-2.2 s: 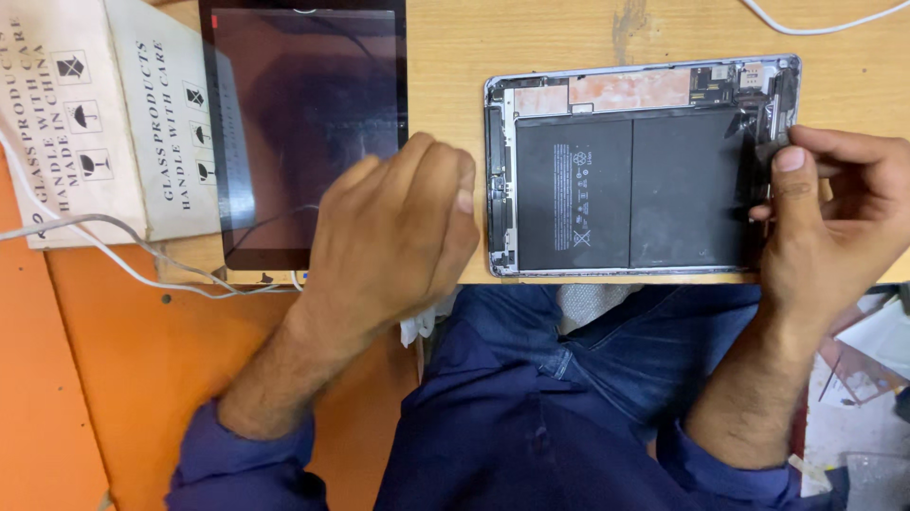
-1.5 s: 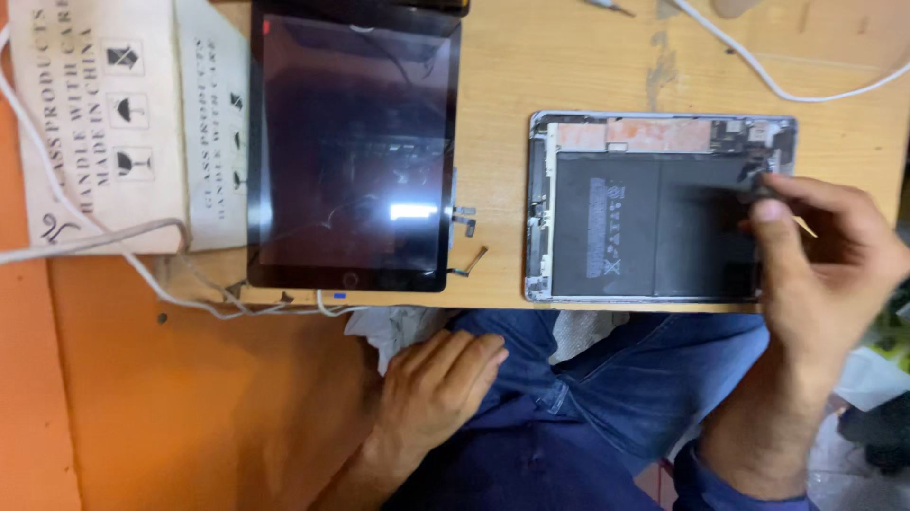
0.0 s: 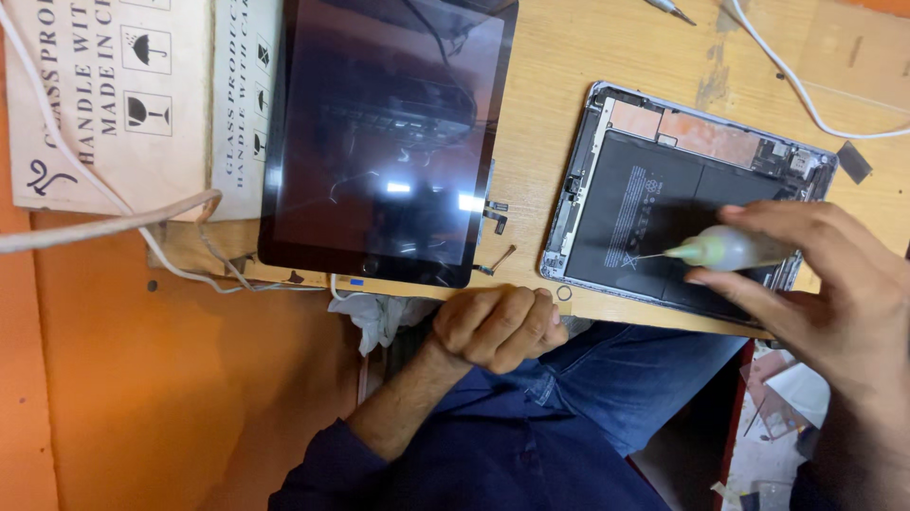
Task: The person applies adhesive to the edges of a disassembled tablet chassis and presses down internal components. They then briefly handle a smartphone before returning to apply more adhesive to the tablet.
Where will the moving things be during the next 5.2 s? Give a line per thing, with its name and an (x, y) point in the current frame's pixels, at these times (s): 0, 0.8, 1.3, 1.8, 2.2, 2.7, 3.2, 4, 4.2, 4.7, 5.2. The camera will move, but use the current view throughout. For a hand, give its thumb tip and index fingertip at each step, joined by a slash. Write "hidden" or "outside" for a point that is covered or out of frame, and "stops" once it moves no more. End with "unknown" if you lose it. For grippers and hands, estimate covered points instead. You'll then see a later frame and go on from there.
small dark flat scraper blade: (853, 162) (853, 162) (853, 162) (853, 162) (853, 162) (853, 162) (853, 162) (860, 145) (853, 147) (593, 152) (577, 132)
needle-tip adhesive squeeze bottle: (737, 248) (647, 230) (641, 235) (647, 205) (662, 173) (688, 146) outside (899, 35) stops
left hand: (550, 310)/(539, 289) (555, 323)/(540, 290) (555, 325)/(539, 290) (554, 323)/(539, 291) (553, 322)/(540, 291) (550, 324)/(539, 290) (545, 317)/(540, 285) (544, 312)/(539, 284) (550, 315)/(536, 286) (545, 312)/(539, 298) (538, 288)/(508, 259)
right hand: (704, 278)/(740, 210) (671, 244)/(643, 200) (667, 244)/(636, 206) (669, 215)/(648, 178) (678, 180)/(662, 142) (698, 160)/(688, 112) outside (860, 174)/(893, 158) (839, 158)/(871, 152) (608, 159)/(608, 135) (586, 140)/(591, 119)

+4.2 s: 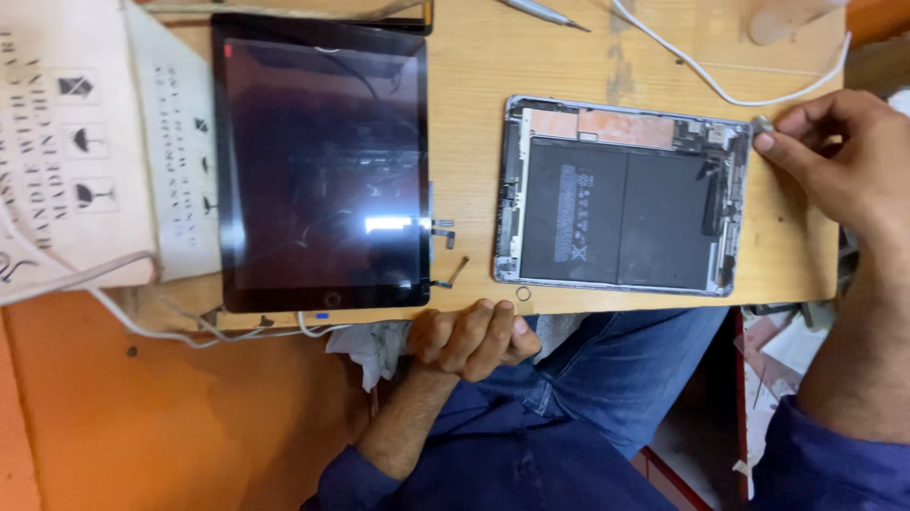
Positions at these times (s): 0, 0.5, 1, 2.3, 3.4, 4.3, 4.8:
small dark flat scraper blade: (761, 126) (528, 168) (513, 155) (508, 152) (501, 179) (500, 173) (503, 164)
left hand: (517, 325)/(499, 299) (512, 322)/(504, 310) (499, 301)/(465, 279) (499, 289)/(478, 267) stops
right hand: (758, 137)/(785, 127) (539, 173)/(535, 152) (516, 160)/(517, 141) (506, 156)/(515, 144) (501, 182)/(503, 165) (498, 173)/(503, 158) (505, 170)/(514, 157)

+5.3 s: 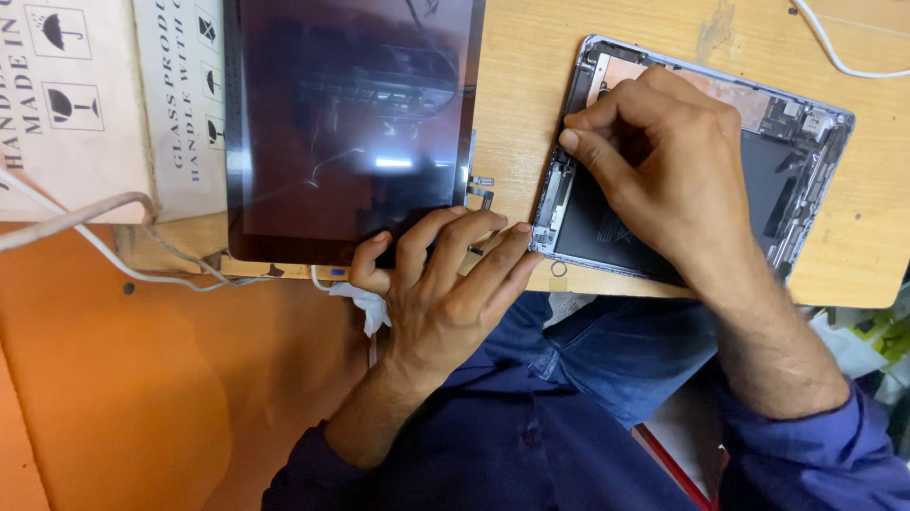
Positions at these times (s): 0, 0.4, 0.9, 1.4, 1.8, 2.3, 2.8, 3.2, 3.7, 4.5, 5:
small dark flat scraper blade: (563, 129) (555, 147) (554, 150) (558, 140) (563, 142) (554, 156) (555, 152) (558, 160) (552, 181) (544, 200) (551, 179)
left hand: (535, 261)/(522, 232) (534, 261)/(521, 232) (537, 261)/(524, 233) (536, 256)/(523, 230) (542, 261)/(524, 232) (538, 256)/(525, 230) (530, 253)/(528, 228) (533, 257)/(524, 231) (543, 253)/(509, 254) (541, 251)/(502, 257) (544, 250)/(501, 252)
right hand: (566, 134)/(585, 121) (560, 149)/(580, 143) (561, 155)/(572, 141) (566, 146)/(579, 132) (571, 144)/(585, 135) (559, 155)/(575, 148) (557, 156)/(573, 149) (561, 171)/(572, 160) (558, 182)/(569, 171) (552, 199)/(558, 185) (557, 194)/(570, 188)

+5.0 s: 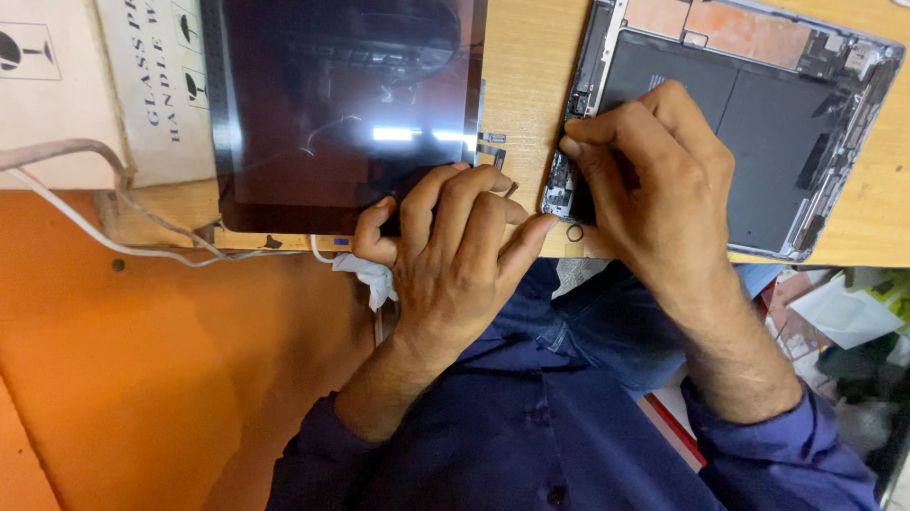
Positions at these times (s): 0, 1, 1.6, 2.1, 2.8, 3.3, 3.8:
small dark flat scraper blade: (564, 136) (558, 163) (559, 175) (556, 171) (559, 170) (557, 174) (557, 180)
left hand: (555, 216)/(509, 217) (550, 217)/(513, 213) (547, 220)/(521, 200) (538, 217)/(525, 213) (538, 214)/(528, 211) (537, 213)/(526, 210) (527, 213)/(519, 205)
right hand: (571, 154)/(585, 146) (567, 164)/(582, 154) (559, 179)/(572, 163) (559, 173)/(571, 163) (562, 172)/(578, 169) (560, 178)/(575, 168) (566, 187)/(573, 163)

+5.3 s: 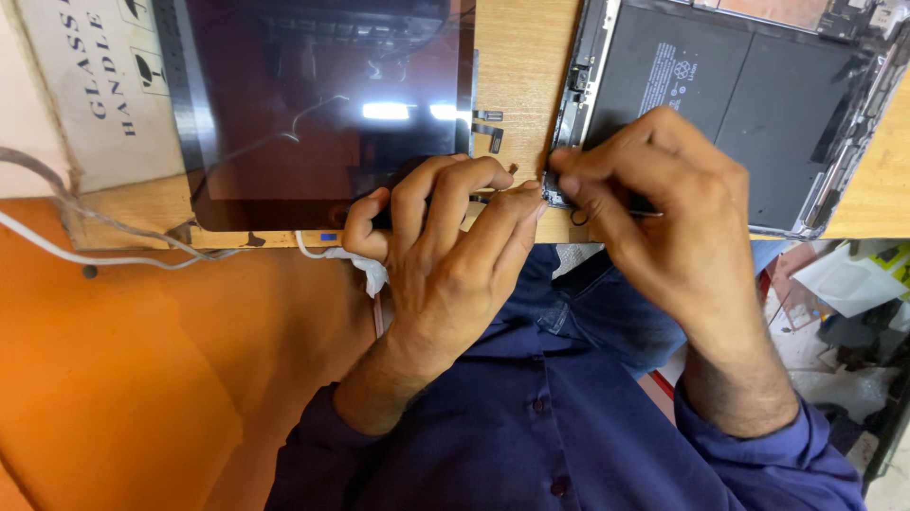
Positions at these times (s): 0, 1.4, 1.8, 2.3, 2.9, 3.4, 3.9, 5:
small dark flat scraper blade: (559, 169) (549, 183) (551, 184) stops
left hand: (535, 200)/(528, 194) (531, 202)/(521, 199) (533, 197)/(520, 203) (534, 201)/(525, 198) (529, 201)/(519, 198) (533, 202)/(525, 195) (529, 201)/(520, 202) (526, 238)/(531, 196)
right hand: (563, 171)/(569, 155) (572, 187)/(566, 173) (570, 180)/(563, 169) (569, 185)/(566, 168) (569, 196)/(585, 178) (568, 195)/(573, 186) (573, 194)/(585, 183) (570, 201)/(570, 188)

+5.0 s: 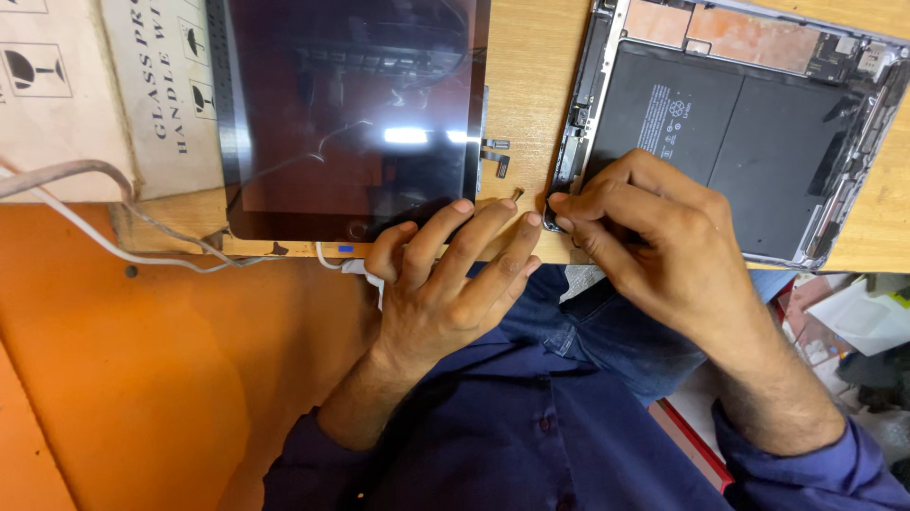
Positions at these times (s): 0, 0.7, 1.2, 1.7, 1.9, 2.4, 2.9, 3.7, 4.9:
left hand: (529, 259)/(534, 220) (530, 246)/(512, 237) (529, 230)/(508, 243) (532, 235)/(509, 244) stops
right hand: (569, 225)/(569, 213) (567, 218)/(563, 203) (565, 212)/(563, 197) (563, 229)/(559, 202) (562, 217)/(561, 190) (562, 212)/(564, 197) (559, 218)/(559, 200) (560, 219)/(557, 207) (564, 224)/(552, 208)

